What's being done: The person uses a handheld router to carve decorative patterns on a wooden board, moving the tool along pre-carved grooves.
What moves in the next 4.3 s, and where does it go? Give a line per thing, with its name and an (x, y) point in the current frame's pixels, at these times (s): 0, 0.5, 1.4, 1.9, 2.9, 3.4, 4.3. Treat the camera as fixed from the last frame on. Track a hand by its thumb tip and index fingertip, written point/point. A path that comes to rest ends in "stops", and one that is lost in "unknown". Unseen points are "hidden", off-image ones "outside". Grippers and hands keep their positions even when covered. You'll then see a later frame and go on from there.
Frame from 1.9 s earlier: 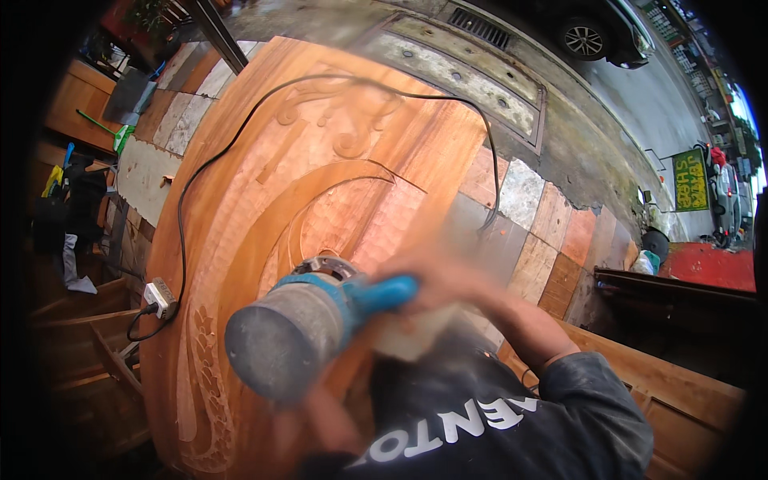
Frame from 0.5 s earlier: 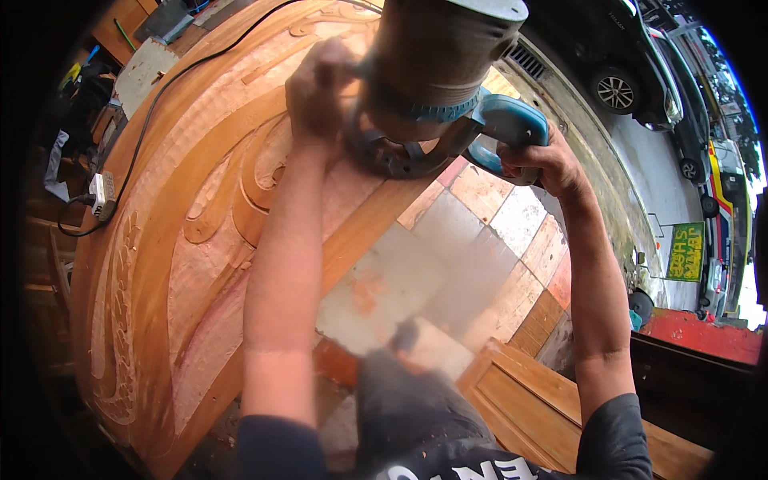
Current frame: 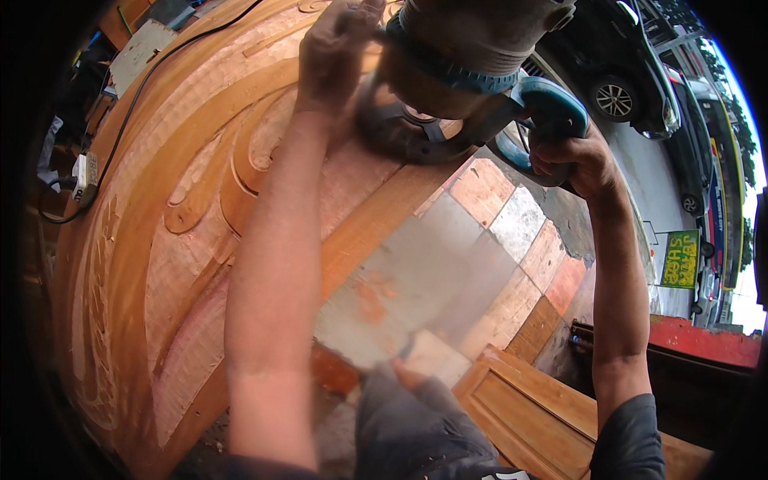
grey and blue handheld router: (450, 66) (448, 74) (437, 65) (434, 72) (444, 63) (447, 63) (453, 72)
left hand: (370, 1)/(380, 5) outside/(373, 8) (327, 9)/(342, 1) (316, 30)/(321, 5) (342, 7)/outside (349, 4)/outside (361, 8)/(376, 11)
right hand: (546, 151)/(521, 113) (552, 137)/(521, 108) (538, 135)/(533, 128) (527, 137)/(524, 131) (529, 133)/(524, 132) (530, 134)/(524, 127) (535, 141)/(532, 133)

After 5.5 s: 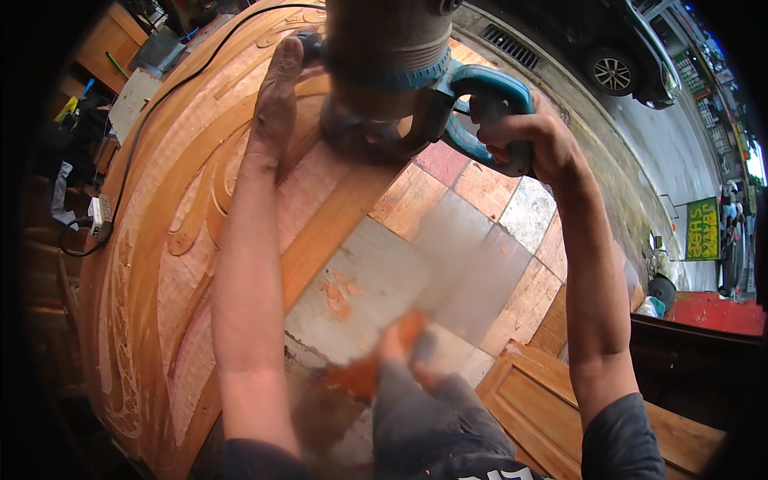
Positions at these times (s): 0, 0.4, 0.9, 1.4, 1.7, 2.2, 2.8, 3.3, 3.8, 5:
grey and blue handheld router: (389, 70) (394, 60) (397, 65) (402, 65) (404, 67) (405, 70) (401, 77) (408, 89) (403, 90) (391, 100)
left hand: (290, 39)/(321, 36) (292, 41)/(325, 35) (299, 40)/(326, 36) (301, 43)/(329, 37) (303, 46)/(327, 41) (297, 45)/(332, 39) (292, 48)/(320, 43) (312, 49)/(338, 45) (306, 45)/(338, 43) (295, 54)/(323, 48)
right hand: (488, 133)/(479, 124) (491, 140)/(480, 125) (495, 143)/(483, 124) (497, 148)/(483, 128) (499, 149)/(485, 129) (501, 151)/(490, 130) (499, 153)/(489, 135) (509, 165)/(496, 143) (504, 172)/(493, 148) (494, 186)/(483, 160)

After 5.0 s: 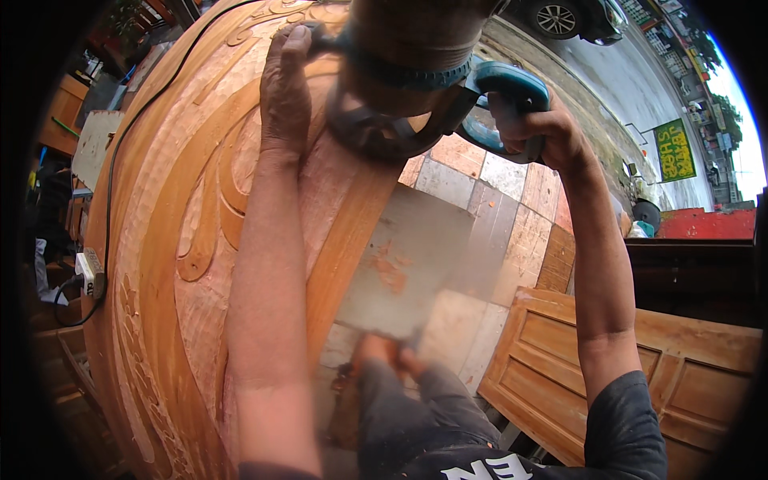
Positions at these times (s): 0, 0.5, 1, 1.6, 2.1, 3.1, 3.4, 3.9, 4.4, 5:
grey and blue handheld router: (408, 67) (406, 70) (406, 75) (405, 77) (402, 80) (398, 90) (396, 93) (397, 92) (395, 94) (394, 102)
left hand: (298, 33)/(319, 27) (295, 36)/(318, 32) (297, 34)/(323, 33) (298, 38)/(321, 28) (293, 40)/(314, 33) (289, 45)/(309, 40) (286, 50)/(306, 42) (284, 52)/(311, 38) (280, 52)/(308, 44) (275, 62)/(302, 53)
right hand: (515, 132)/(497, 112) (514, 135)/(496, 113) (513, 140)/(495, 119) (514, 150)/(495, 123) (511, 155)/(494, 128) (507, 167)/(493, 142) (505, 171)/(491, 146) (507, 169)/(490, 141) (505, 175)/(490, 150) (501, 183)/(485, 155)

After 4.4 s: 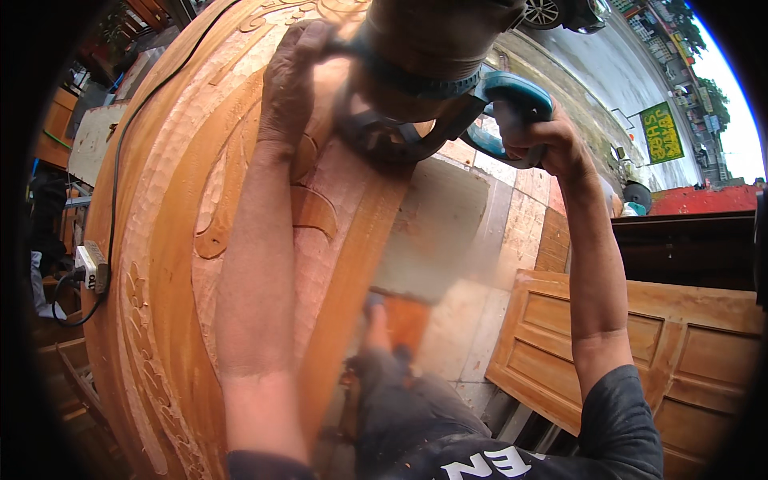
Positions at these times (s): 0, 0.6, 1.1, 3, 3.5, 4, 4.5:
grey and blue handheld router: (421, 70) (421, 76) (417, 82) (415, 95) (411, 98) (407, 102) (402, 105)
left hand: (312, 29)/(334, 26) (310, 37)/(330, 33) (302, 42)/(324, 38) (293, 52)/(319, 49) (285, 57)/(312, 54) (281, 63)/(309, 57) (276, 67)/(301, 61)
right hand: (519, 139)/(503, 119) (516, 146)/(500, 123) (516, 151)/(497, 128) (512, 166)/(495, 140) (511, 174)/(493, 146) stops

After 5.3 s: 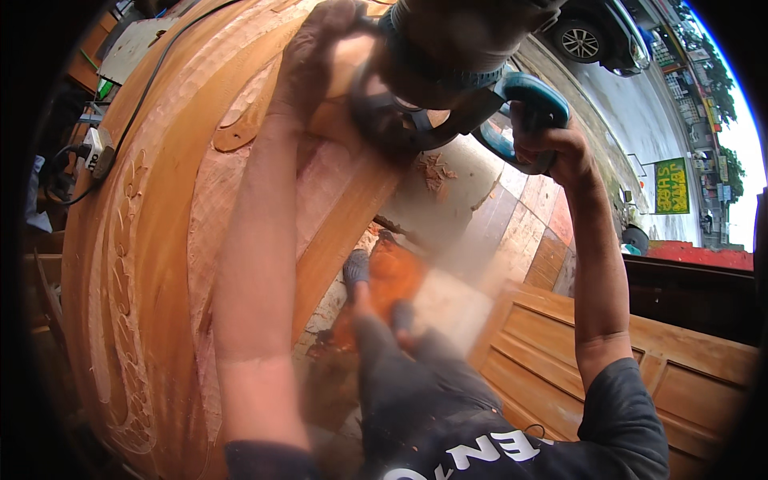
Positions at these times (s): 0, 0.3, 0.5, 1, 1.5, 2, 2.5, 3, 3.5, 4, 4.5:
grey and blue handheld router: (444, 64) (443, 63) (439, 64) (438, 69) (430, 73) (426, 76) (430, 83) (409, 75) (405, 79) (399, 82) (396, 82)
left hand: (338, 9)/(360, 12) (335, 8)/(354, 14) (323, 10)/(342, 6) (320, 18)/(340, 15) (314, 21)/(336, 21) (306, 29)/(326, 26) (307, 41)/(315, 24) (294, 57)/(290, 24) (287, 40)/(309, 34) (275, 41)/(301, 38) (269, 41)/(292, 36)
right hand: (530, 137)/(515, 116) (527, 139)/(513, 115) (527, 143)/(512, 117) (526, 146)/(509, 122) (521, 151)/(506, 126) (518, 153)/(503, 127) (523, 158)/(506, 131) (511, 143)/(496, 125) (505, 147)/(490, 131) (504, 150)/(488, 132) (501, 151)/(484, 131)

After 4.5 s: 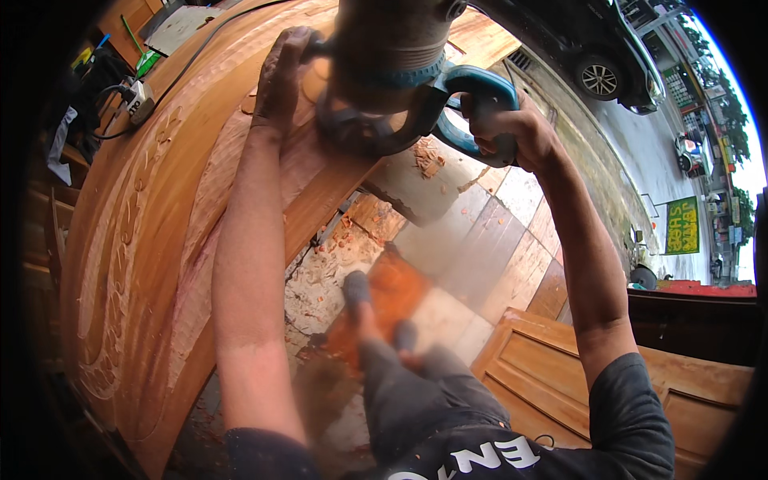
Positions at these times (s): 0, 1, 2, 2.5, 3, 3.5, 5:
grey and blue handheld router: (390, 68) (385, 63) (390, 54) (393, 55) (387, 70) (377, 87) (300, 64)
left hand: (297, 31)/(315, 32) (291, 31)/(307, 26) (298, 36)/(302, 27) (297, 42)/(319, 42) (295, 50)/(316, 53) (292, 53)/(310, 71) (229, 64)/(237, 87)
right hand: (478, 127)/(465, 113) (470, 122)/(459, 110) (467, 123)/(453, 96) (457, 124)/(463, 100) (458, 138)/(464, 108) (456, 147)/(459, 108) (372, 63)/(376, 83)

